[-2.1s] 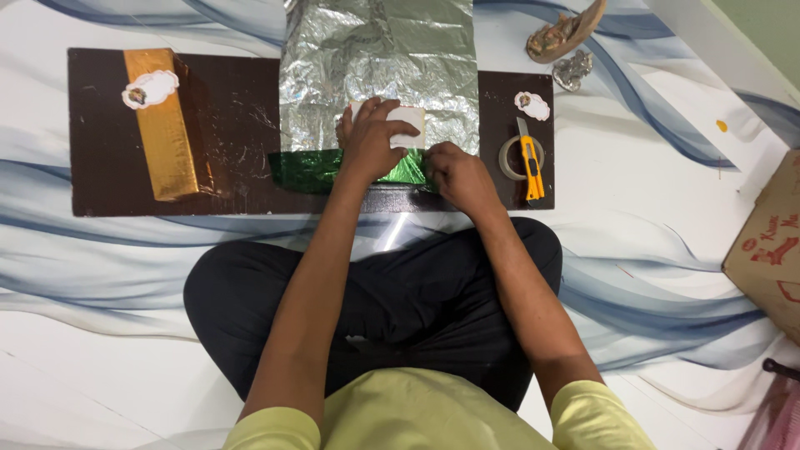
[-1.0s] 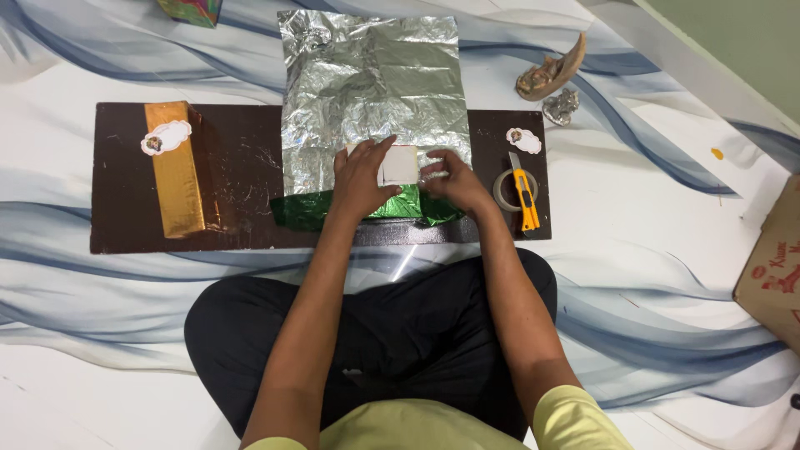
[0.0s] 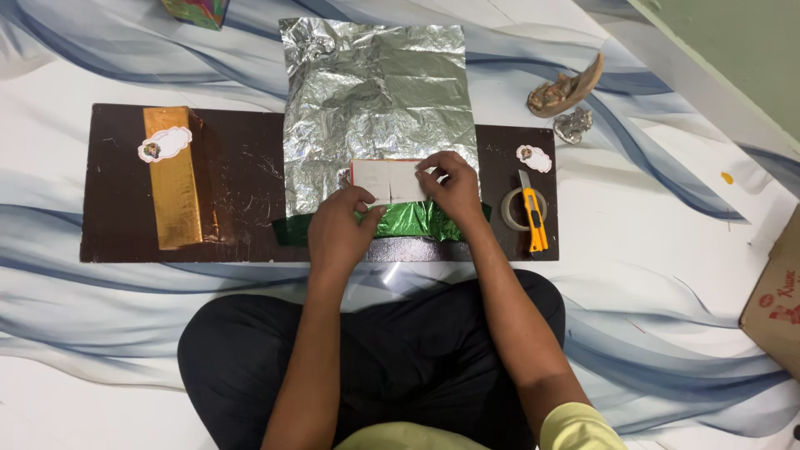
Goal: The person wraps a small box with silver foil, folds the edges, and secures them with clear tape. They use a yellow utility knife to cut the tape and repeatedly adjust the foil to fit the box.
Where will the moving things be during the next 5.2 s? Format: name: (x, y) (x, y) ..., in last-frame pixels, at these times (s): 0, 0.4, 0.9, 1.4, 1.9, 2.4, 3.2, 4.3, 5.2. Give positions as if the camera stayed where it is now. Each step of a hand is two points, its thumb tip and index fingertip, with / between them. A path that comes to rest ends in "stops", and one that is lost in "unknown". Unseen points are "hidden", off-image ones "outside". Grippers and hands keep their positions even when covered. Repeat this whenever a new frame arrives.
silver and green foil sheet: (379, 125) (369, 134) (371, 141) (391, 145) (356, 141) (359, 137) (362, 141) (365, 140) (370, 137)
left hand: (381, 212)/(368, 203) (355, 212)/(350, 187) (346, 232)/(333, 219) (349, 213)/(346, 205) (356, 222)/(352, 199) (361, 216)/(358, 168) (366, 210)/(366, 174) (363, 206)/(369, 177) (364, 224)/(357, 169)
right hand: (421, 175)/(423, 168) (413, 178)/(419, 169) (425, 179)/(427, 176) (396, 251)/(398, 246) (402, 261)/(406, 256) (400, 246)/(402, 238) (357, 268)/(369, 229) (393, 246)/(430, 215) (530, 195)/(522, 194)

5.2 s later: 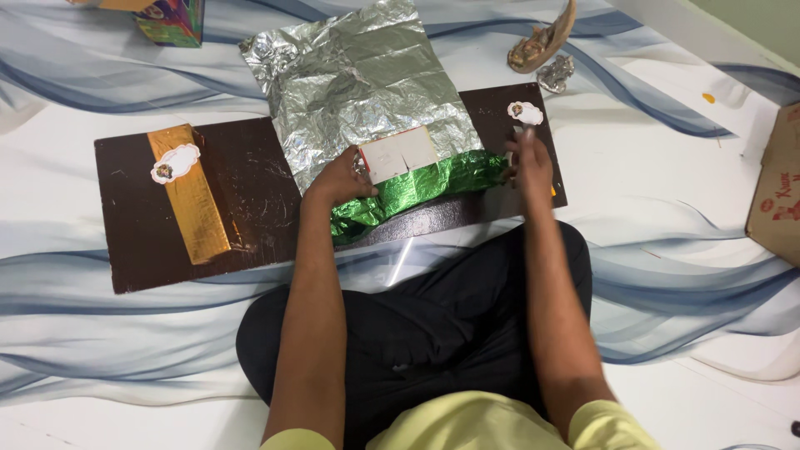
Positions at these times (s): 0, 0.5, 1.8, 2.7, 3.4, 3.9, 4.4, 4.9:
left hand: (374, 197)/(356, 147) (372, 194)/(353, 144) (379, 190)/(369, 143) stops
right hand: (526, 136)/(517, 139) (541, 134)/(516, 153) (397, 175)/(401, 170) (394, 175)/(393, 168) (394, 159)/(397, 155) (389, 176)/(385, 167) stops

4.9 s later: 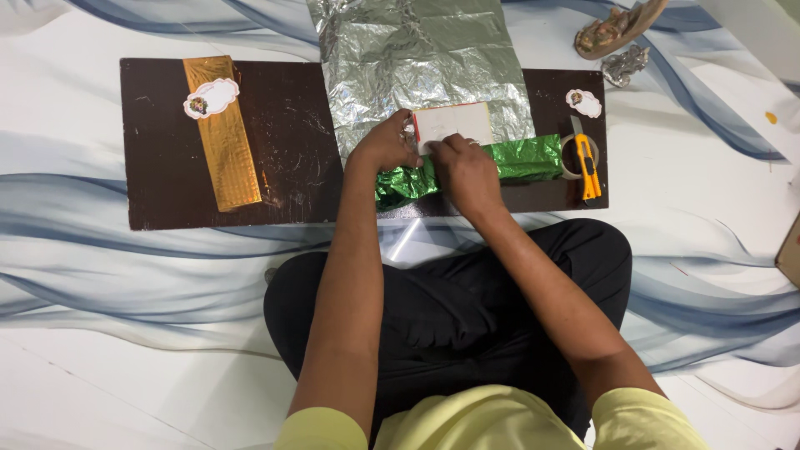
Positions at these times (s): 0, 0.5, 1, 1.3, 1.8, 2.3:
right hand: (438, 161)/(430, 148) (437, 163)/(433, 152) (440, 163)/(434, 156) (442, 171)/(432, 157) (450, 175)/(435, 147) (427, 191)/(424, 155)

